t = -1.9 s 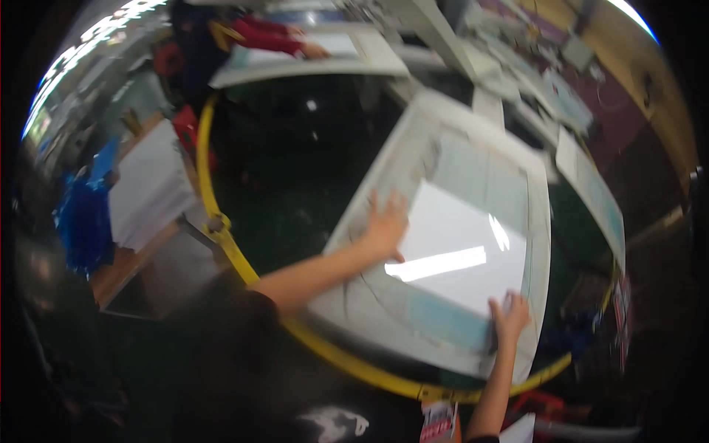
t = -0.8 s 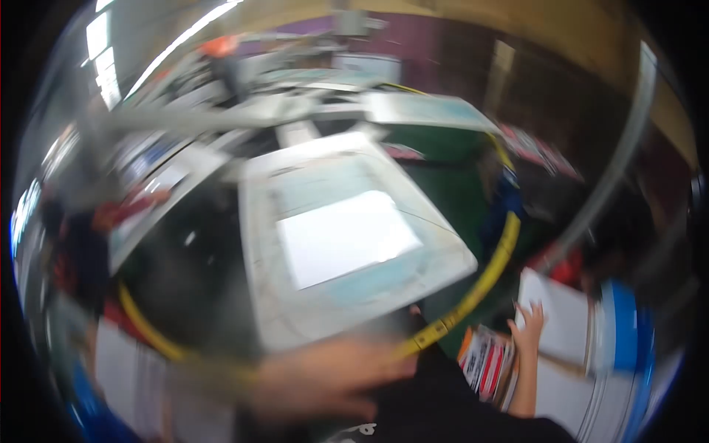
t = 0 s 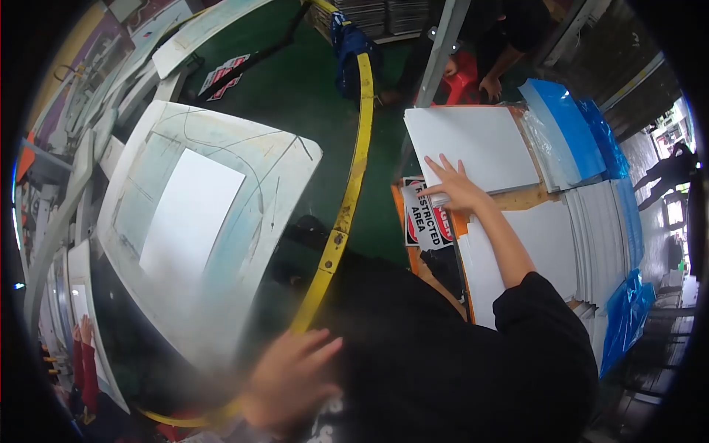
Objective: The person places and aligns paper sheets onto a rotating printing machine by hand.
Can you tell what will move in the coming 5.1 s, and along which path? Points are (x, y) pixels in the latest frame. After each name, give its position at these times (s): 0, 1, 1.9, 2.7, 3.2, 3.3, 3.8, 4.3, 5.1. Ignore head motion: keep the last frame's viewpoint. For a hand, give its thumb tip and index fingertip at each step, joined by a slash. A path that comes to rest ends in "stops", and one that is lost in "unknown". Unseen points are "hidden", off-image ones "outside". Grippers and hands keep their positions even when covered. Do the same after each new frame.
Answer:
glossy white paper sheet: (474, 147) (417, 189) (265, 265) (178, 229) (181, 236) (189, 226) (181, 239) stops
left hand: (335, 393)/(337, 343) (405, 265)/(375, 222) (232, 348)/(207, 343) (177, 297)/(156, 290) (189, 301)/(162, 291) unknown
right hand: (446, 208)/(421, 193) (442, 285)/(441, 282) (380, 233)/(385, 197) (218, 196)/(227, 164) (216, 203)/(219, 167) (216, 203)/(219, 168) (217, 206)/(221, 169) (221, 205)/(226, 166) (221, 203)/(216, 171)

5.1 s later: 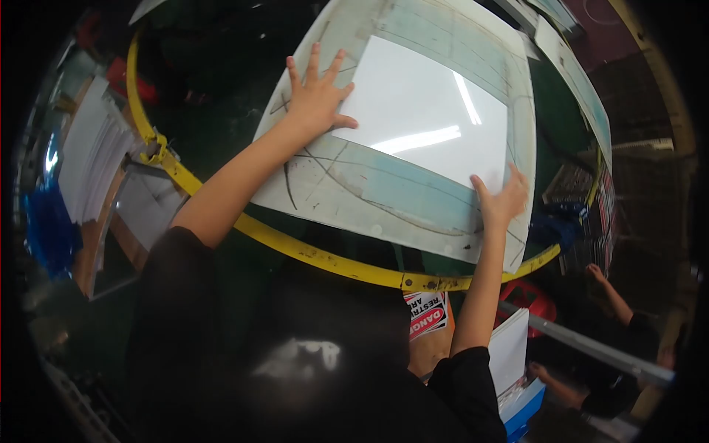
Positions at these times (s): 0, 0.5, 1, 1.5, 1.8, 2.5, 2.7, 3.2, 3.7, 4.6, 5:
glossy white paper sheet: (427, 111) (448, 126) (448, 126) (448, 126) (448, 126) (448, 126) (448, 126) (448, 126) hidden hidden hidden
glossy white paper sheet: (508, 350) (508, 350) (508, 350) (533, 387) (540, 415) (522, 310) (502, 284) (489, 150) (444, 109) (433, 102) (435, 98)
left hand: (352, 126)/(348, 89) (383, 217)/(410, 198) (406, 322)/(420, 326) (425, 366)/(441, 367) (486, 421)/(507, 403) (422, 308)/(428, 305) (400, 287)/(407, 280) (396, 144)/(395, 113) (355, 121)/(354, 86) (350, 123)/(350, 92) (350, 122)/(351, 91)
right hand: (478, 175)/(509, 170) (499, 304)/(521, 291) (470, 370)/(484, 352) (500, 419)/(520, 411) (470, 437)/(489, 426) (504, 373)/(534, 384) (498, 346)/(525, 352) (504, 217)/(540, 226) (480, 167)/(520, 174) (475, 165)/(517, 173) (474, 164)/(516, 173)

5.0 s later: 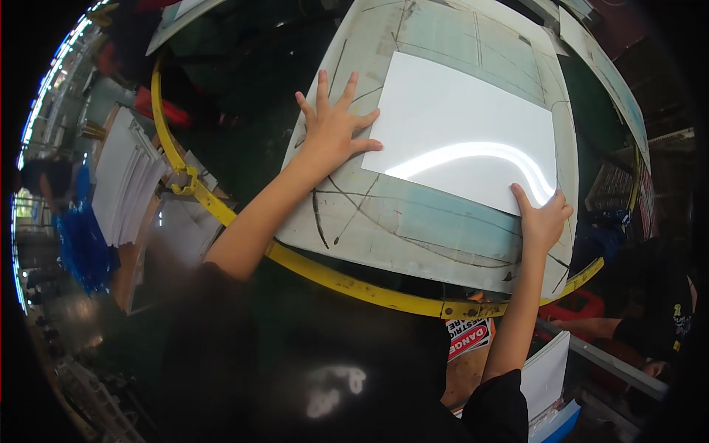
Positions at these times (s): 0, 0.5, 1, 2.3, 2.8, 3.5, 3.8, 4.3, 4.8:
glossy white paper sheet: (465, 133) (505, 156) hidden hidden hidden hidden hidden hidden hidden
glossy white paper sheet: (544, 374) (544, 374) (544, 374) (540, 387) (547, 431) (544, 321) (541, 213) (479, 135) (470, 136)
left hand: (379, 151)/(377, 116) (373, 145)/(378, 112) (429, 304)/(461, 291) (447, 375)/(466, 378) outside/(510, 432) (453, 363)/(467, 338) (441, 260)/(447, 207) (384, 162)/(376, 115) (382, 162)/(374, 117)
right hand: (515, 187)/(559, 193) (511, 192)/(530, 191) (507, 382)/(533, 357) (514, 398)/(529, 387) outside (531, 407)/(561, 401) (551, 313)/(578, 311) (534, 210)/(569, 209) (527, 204)/(561, 200)

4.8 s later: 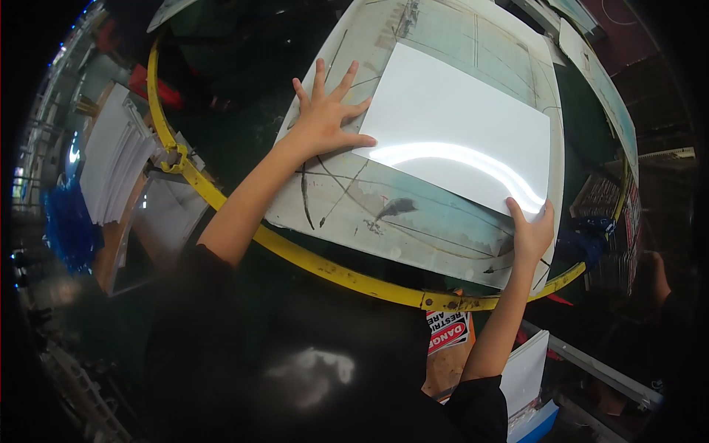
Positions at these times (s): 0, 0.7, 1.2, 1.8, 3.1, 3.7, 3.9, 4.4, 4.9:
glossy white paper sheet: (460, 131) (460, 127) (470, 134) (487, 152) stops
glossy white paper sheet: (524, 373) (524, 373) (524, 373) (524, 373) (545, 405) (484, 332) (473, 339) (459, 375) (442, 389)
left hand: (371, 149)/(367, 105) (371, 147)/(366, 111) (367, 145)/(366, 106) (410, 299)/(431, 286) outside/(504, 421) (425, 371)/(448, 352) (382, 349)/(408, 327) (374, 401)/(406, 346) (391, 389)/(412, 348)
right hand: (512, 199)/(545, 199) (510, 197)/(543, 193) (502, 201)/(516, 194) (482, 379)/(505, 360) outside (519, 438)/(537, 419) (518, 435)/(533, 408) (519, 423)/(526, 405) (518, 425)/(522, 416)

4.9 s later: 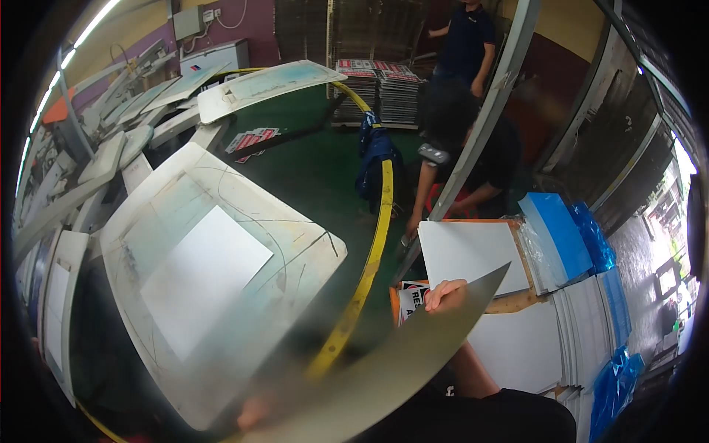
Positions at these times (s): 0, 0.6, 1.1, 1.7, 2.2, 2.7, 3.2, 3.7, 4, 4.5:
glossy white paper sheet: (388, 371) (361, 330) (326, 320) (229, 275) (195, 278) (195, 282) (194, 286) (193, 285) (193, 288) (209, 277)
left hand: (264, 428)/(257, 401) (251, 404)/(240, 388) (251, 388)/(244, 387) (201, 354)/(172, 331) (179, 339)/(156, 320) (181, 340)/(158, 321) (181, 340)/(160, 324) (180, 340)/(160, 325) (177, 341)/(160, 327) (272, 387)/(262, 375)
right hand: (449, 304)/(447, 294) (439, 291)/(441, 284) (414, 297)/(427, 282) (296, 253)/(305, 216) (236, 263)/(234, 221) (238, 265)/(235, 225) (240, 267)/(237, 229) (243, 265)/(237, 238) (244, 272)/(242, 258) (436, 323)/(427, 294)

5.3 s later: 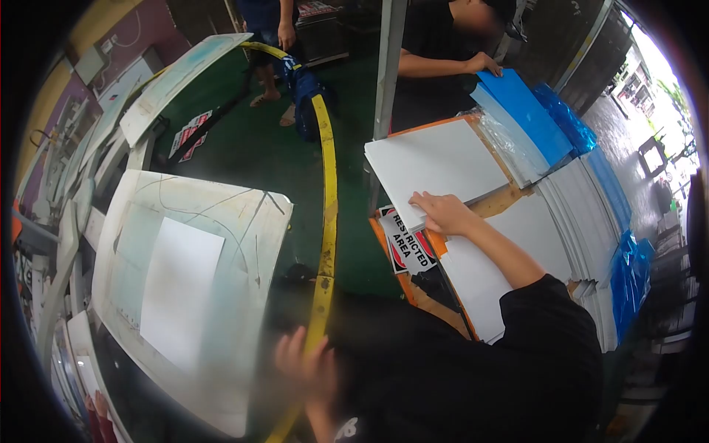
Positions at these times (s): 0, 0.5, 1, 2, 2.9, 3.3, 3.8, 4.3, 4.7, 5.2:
glossy white paper sheet: (438, 166) (456, 158) (259, 239) (235, 295) (166, 314) (166, 318) (168, 321) (163, 321) (162, 322) (160, 312)
left hand: (326, 353)/(322, 342) (399, 353)/(381, 308) (262, 369)/(251, 352) (245, 372)/(224, 367) (190, 362)/(161, 352) (192, 363)/(164, 354) (194, 363)/(164, 353) (192, 363)/(168, 357) (191, 363)/(165, 356) (232, 392)/(232, 375)
right hand: (433, 216)/(417, 201) (490, 246)/(481, 241) (351, 373)/(315, 361) (319, 231)/(317, 200) (197, 269)/(183, 234) (201, 273)/(186, 238) (204, 272)/(189, 239) (202, 269)/(190, 238) (207, 269)/(198, 248) (343, 251)/(325, 232)

